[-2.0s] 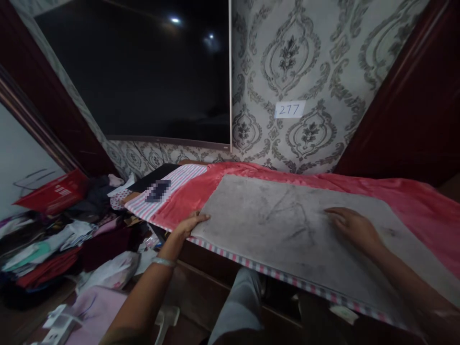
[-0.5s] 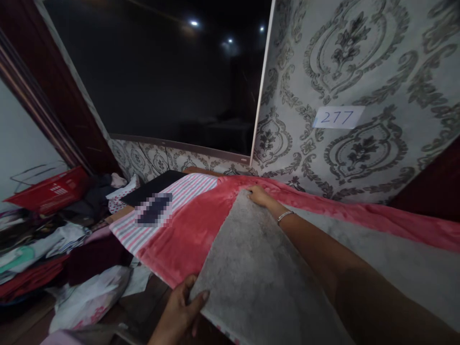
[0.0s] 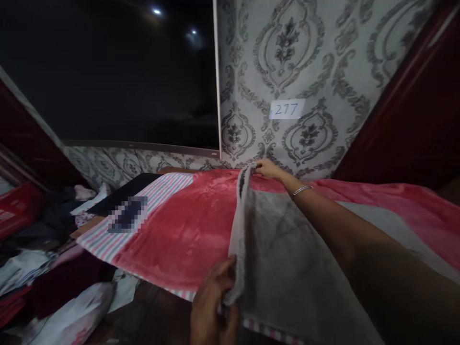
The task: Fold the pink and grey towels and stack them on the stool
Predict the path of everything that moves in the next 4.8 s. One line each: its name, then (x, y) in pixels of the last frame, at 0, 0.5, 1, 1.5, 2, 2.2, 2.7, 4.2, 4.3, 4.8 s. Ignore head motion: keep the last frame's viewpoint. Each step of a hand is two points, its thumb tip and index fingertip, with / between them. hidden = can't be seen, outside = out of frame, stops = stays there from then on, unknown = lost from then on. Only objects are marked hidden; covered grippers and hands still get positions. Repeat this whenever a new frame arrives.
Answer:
grey towel: (302, 264) (332, 268) (348, 270) (345, 267) (361, 269) (360, 265) (371, 268) (357, 262) (367, 269) (357, 262)
left hand: (230, 294)/(235, 286) (297, 321)/(315, 313) (346, 329)/(360, 328) (370, 336)/(374, 333) (369, 333)/(382, 333) (374, 330)/(385, 332) (323, 328)/(336, 305) (273, 287)/(276, 275) (276, 259)/(274, 250) (295, 261)/(288, 234)
right hand: (252, 174)/(251, 174) (291, 194)/(284, 194) (307, 197)/(298, 185) (308, 201)/(303, 187) (339, 240)/(331, 229) (349, 261)/(339, 246) (351, 280)/(342, 253) (344, 253)/(342, 233) (338, 242)/(341, 226) (341, 238)/(328, 220)

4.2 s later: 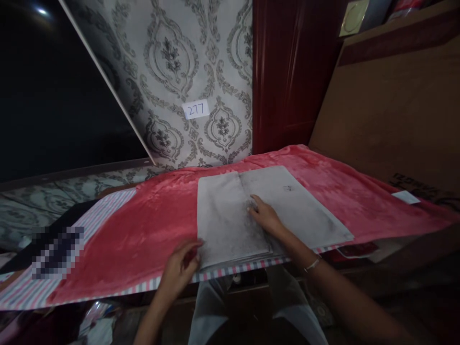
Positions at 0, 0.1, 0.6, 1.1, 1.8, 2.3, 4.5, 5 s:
grey towel: (259, 211) (259, 213) (258, 211) (259, 215) (260, 213) (259, 214) (261, 211) (270, 210)
left hand: (198, 252)/(204, 244) (198, 232)/(202, 226) (223, 228)/(217, 211) (221, 216)/(219, 209) (240, 182)/(236, 174) (240, 181)/(236, 173) (276, 169)/(272, 165) (274, 155)/(273, 156)
right hand: (250, 208)/(251, 196) (246, 203)/(250, 191) (248, 199)/(243, 190) (231, 202)/(233, 191) (234, 228)/(237, 207) (233, 226)/(236, 205) (328, 215)/(324, 219) (332, 209)/(329, 215)

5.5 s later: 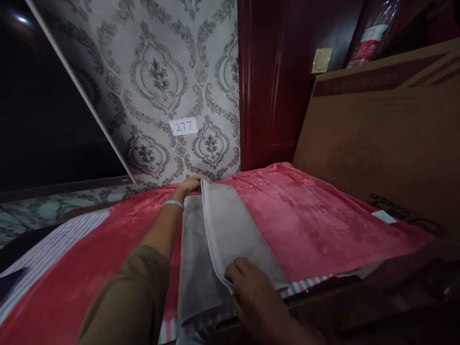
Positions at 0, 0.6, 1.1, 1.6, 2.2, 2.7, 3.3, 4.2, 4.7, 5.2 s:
grey towel: (226, 240) (220, 240) (222, 241) (220, 241) (219, 244) (219, 242) (217, 248) (223, 241) (222, 245) (220, 244)
left hand: (207, 186)/(210, 185) (205, 187)/(203, 187) (199, 199)/(201, 196) (204, 200)/(205, 192) (218, 222)/(215, 210) (224, 288)/(217, 254) (202, 272)/(210, 263) (213, 210)/(207, 201) (213, 209)/(208, 201) (217, 226)/(214, 213)
right hand: (246, 298)/(227, 288) (219, 296)/(205, 293) (211, 298)/(202, 298) (215, 279)/(214, 256) (223, 281)/(221, 250) (230, 238)/(231, 219) (211, 242)/(208, 226) (207, 280)/(198, 255) outside/(182, 308) (221, 260)/(219, 238)

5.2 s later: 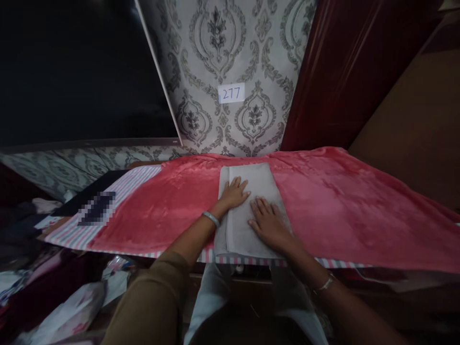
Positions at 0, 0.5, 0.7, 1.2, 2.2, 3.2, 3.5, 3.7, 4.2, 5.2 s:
left hand: (249, 192)/(247, 182) (239, 189)/(242, 182) (239, 195)/(242, 188) (239, 241)/(243, 224) (231, 247)/(240, 235) (245, 254)/(243, 239) (245, 255)/(242, 241) (243, 252)/(241, 240) (239, 245)/(240, 240) (244, 175)/(240, 172)
right hand: (251, 219)/(250, 203) (247, 223)/(244, 206) (249, 221)/(246, 204) (236, 200)/(237, 187) (225, 176)/(228, 170) (231, 169)/(229, 171) (229, 169)/(227, 170) (232, 170)/(231, 163) (237, 197)/(238, 185) (239, 196)/(239, 184)

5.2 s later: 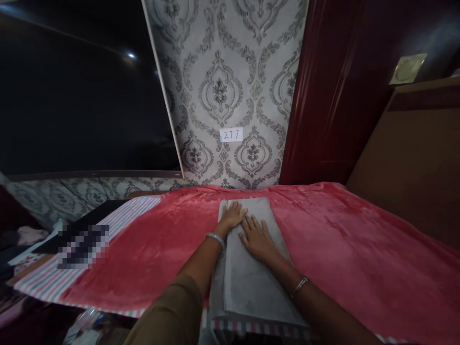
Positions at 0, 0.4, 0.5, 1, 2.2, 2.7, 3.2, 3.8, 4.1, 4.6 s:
grey towel: (249, 254) (251, 250) (251, 250) (257, 249) (256, 252) (259, 258) (259, 254) (256, 250) (256, 249) (253, 245)
right hand: (240, 234)/(240, 220) (235, 262)/(232, 239) (235, 283)/(228, 256) (240, 330)/(224, 291) unknown

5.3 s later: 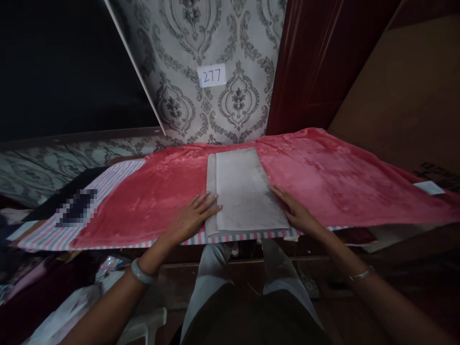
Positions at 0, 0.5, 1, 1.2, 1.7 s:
left hand: (200, 216)/(221, 207) (203, 219)/(226, 213) (205, 218)/(227, 214) (204, 220)/(225, 212) (211, 232)/(221, 215)
right hand: (281, 206)/(270, 187) (280, 214)/(266, 196) (278, 214)/(265, 198) (277, 214)/(263, 201) (276, 220)/(266, 208)

